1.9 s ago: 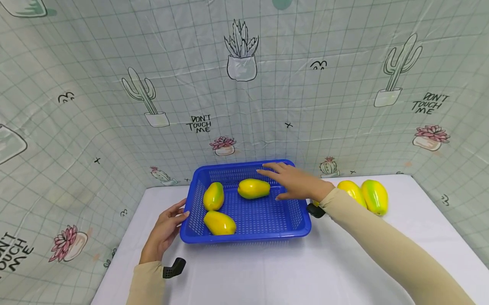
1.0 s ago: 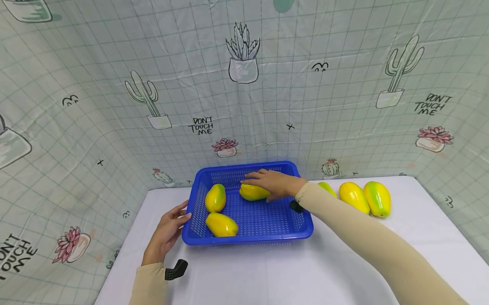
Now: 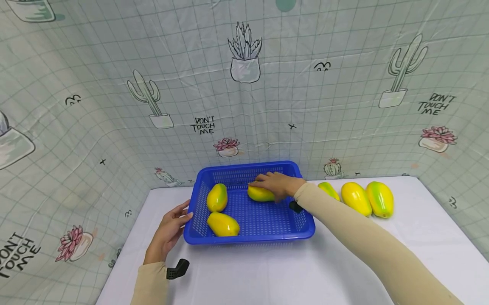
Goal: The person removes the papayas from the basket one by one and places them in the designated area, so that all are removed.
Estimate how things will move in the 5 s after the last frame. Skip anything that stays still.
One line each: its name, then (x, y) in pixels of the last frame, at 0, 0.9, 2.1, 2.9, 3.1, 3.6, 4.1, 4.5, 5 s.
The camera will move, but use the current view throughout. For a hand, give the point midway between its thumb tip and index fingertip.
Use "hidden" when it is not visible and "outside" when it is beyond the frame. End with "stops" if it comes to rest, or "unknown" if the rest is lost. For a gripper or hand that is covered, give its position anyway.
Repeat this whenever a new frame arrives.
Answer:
yellow-green papaya: (261, 192) (265, 199) (283, 188) (331, 181) (346, 184) (381, 189) (403, 189) (412, 191) (412, 197)
right hand: (263, 193) (266, 199) (283, 186) (332, 181) (345, 183) (380, 189) (400, 190) (409, 192) (410, 197)

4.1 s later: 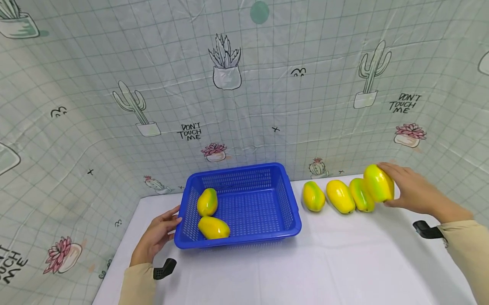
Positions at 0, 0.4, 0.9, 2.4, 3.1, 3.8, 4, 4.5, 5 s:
yellow-green papaya: (379, 183) (388, 185) (389, 191) (386, 194) stops
right hand: (378, 185) (387, 186) (389, 191) (381, 189) (322, 180) (276, 190) (268, 192) (254, 199) (240, 207)

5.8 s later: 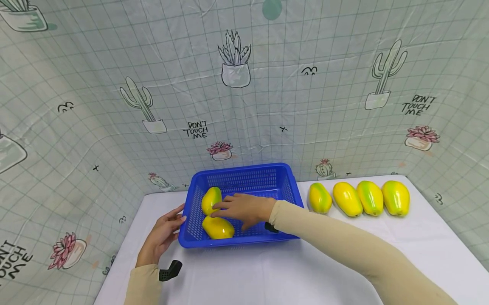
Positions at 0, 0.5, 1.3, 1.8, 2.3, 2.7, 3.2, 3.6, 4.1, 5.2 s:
yellow papaya: (219, 228) (218, 228) (219, 229) (218, 229) (219, 228) (226, 222) (242, 207) (259, 196) (286, 189) (337, 214)
right hand: (228, 224) (222, 229) (220, 231) (220, 231) (220, 231) (226, 222) (241, 207) (258, 197) (285, 189) (334, 212)

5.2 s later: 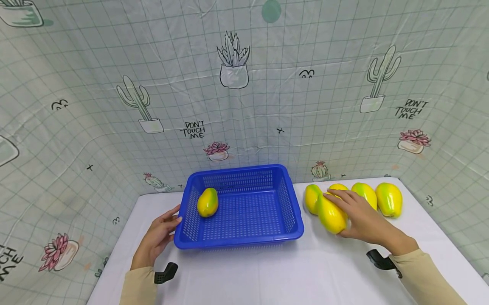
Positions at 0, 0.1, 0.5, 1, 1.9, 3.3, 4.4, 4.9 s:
yellow papaya: (332, 214) (334, 218) (337, 226) (340, 230) (334, 227) stops
right hand: (330, 213) (331, 216) (335, 226) (337, 231) (335, 232) (272, 196) (222, 198) (213, 199)

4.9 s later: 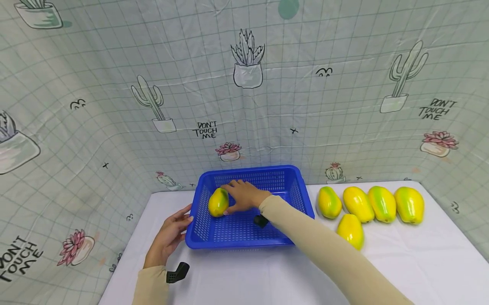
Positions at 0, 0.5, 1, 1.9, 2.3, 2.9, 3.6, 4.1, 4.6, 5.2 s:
yellow-green papaya: (219, 202) (219, 203) (218, 206) (231, 208) (242, 199) (272, 189) (330, 188) (366, 202) (385, 223) (391, 236)
right hand: (224, 199) (220, 201) (218, 205) (230, 206) (242, 198) (270, 188) (329, 188) (364, 202) (383, 223) (388, 235)

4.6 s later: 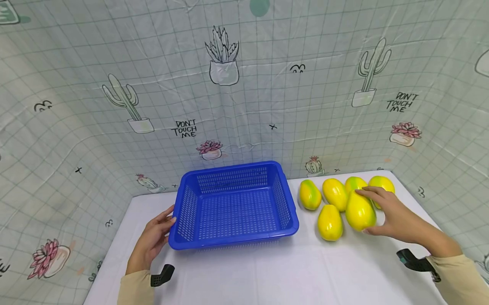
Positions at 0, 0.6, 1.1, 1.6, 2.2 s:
yellow-green papaya: (360, 211) (365, 223) stops
right hand: (358, 211) (363, 222) stops

